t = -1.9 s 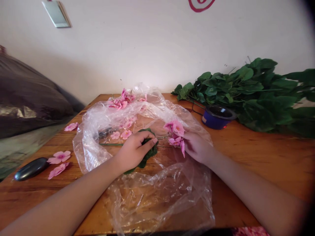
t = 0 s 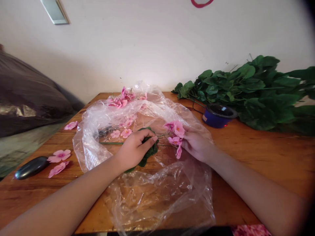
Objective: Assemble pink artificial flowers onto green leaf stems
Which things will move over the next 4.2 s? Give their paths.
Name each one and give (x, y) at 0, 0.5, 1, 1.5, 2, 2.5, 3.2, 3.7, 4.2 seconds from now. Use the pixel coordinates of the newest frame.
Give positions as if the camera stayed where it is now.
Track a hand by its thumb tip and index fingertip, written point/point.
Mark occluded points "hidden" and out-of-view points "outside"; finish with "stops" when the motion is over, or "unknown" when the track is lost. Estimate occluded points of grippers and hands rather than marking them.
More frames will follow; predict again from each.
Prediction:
left hand: (157, 138)/(156, 144) (156, 138)/(156, 144) (156, 138)/(156, 144) (157, 139)/(155, 145) (157, 141)/(157, 147) (159, 145)/(158, 150) (160, 146)/(160, 151) (161, 149)/(162, 152) (160, 146)/(160, 151)
right hand: (173, 133)/(170, 128) (175, 132)/(172, 128) (173, 132)/(169, 128) (173, 141)/(173, 138) (171, 143)/(171, 142) (173, 145)/(169, 140) (172, 145)/(170, 143) (173, 149)/(172, 149) unknown

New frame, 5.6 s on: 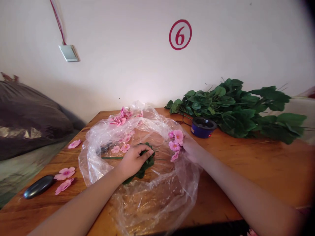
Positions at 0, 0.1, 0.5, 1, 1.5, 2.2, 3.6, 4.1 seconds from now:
left hand: (153, 151)/(154, 156) (153, 151)/(154, 155) (153, 152)/(154, 156) (153, 152)/(154, 156) (153, 152)/(153, 157) (154, 155)/(154, 160) (154, 158)/(155, 162) (154, 159)/(155, 164)

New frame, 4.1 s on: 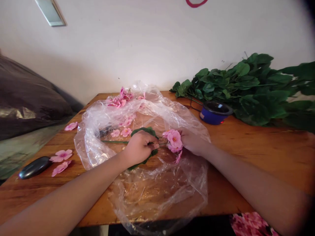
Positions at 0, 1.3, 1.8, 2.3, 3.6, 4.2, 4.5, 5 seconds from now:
right hand: (173, 146)/(170, 145) (168, 141)/(169, 141) (168, 142)/(167, 143) (170, 141)/(167, 136) (168, 146)/(167, 144) (166, 147)/(166, 147) (168, 147)/(166, 147) (167, 141)/(164, 134)

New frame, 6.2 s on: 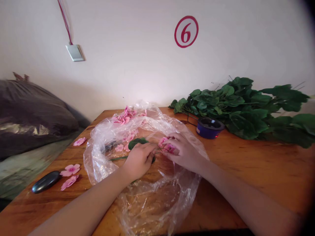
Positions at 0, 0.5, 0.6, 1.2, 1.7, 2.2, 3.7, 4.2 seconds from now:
green leafy stem with pink flowers: (154, 153) (152, 152) (152, 152) (154, 154) (155, 154) (157, 155) (159, 157) (160, 158)
left hand: (152, 153)/(161, 148) (154, 156)/(161, 143) (154, 156)/(161, 143) (157, 158)/(166, 152) (157, 157)/(165, 151) (156, 155)/(162, 150) (158, 154)/(162, 150) (160, 153)/(161, 155)
right hand: (167, 152)/(161, 144) (168, 151)/(163, 147) (168, 152)/(163, 147) (169, 149)/(167, 147) (170, 146)/(169, 146) (172, 143)/(172, 145) (173, 146)/(174, 146) (171, 152)/(171, 151)

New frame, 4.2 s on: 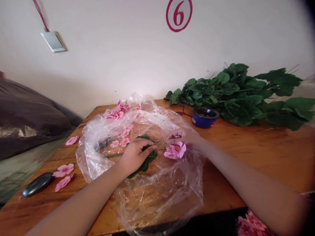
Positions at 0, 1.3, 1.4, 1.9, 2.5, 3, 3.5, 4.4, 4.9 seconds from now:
left hand: (155, 147)/(157, 148) (155, 149)/(156, 154) (155, 149)/(156, 154) (155, 150)/(156, 153) (155, 151)/(154, 155) (154, 150)/(153, 154) (153, 149)/(155, 151) (149, 145)/(151, 148) (150, 145)/(151, 150)
right hand: (167, 145)/(167, 144) (164, 149)/(162, 149) (164, 149)/(163, 150) (164, 149)/(166, 153) (165, 151)/(168, 154) (163, 150)/(162, 153) (162, 151)/(163, 155) (163, 145)/(161, 141) (162, 141)/(159, 131)

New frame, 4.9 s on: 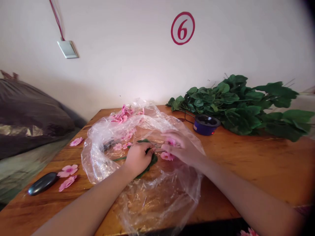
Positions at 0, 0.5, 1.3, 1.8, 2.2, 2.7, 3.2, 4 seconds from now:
left hand: (153, 149)/(154, 154) (154, 149)/(155, 154) (156, 151)/(157, 157) (155, 152)/(157, 157) (156, 154)/(156, 159) (152, 155)/(153, 161) (153, 154)/(155, 158) (153, 150)/(153, 154)
right hand: (165, 145)/(162, 136) (167, 150)/(166, 158) (164, 152)/(168, 158) (165, 152)/(169, 159) (163, 154)/(169, 162) (162, 157)/(165, 162) (163, 155)/(165, 161) (165, 151)/(166, 156)

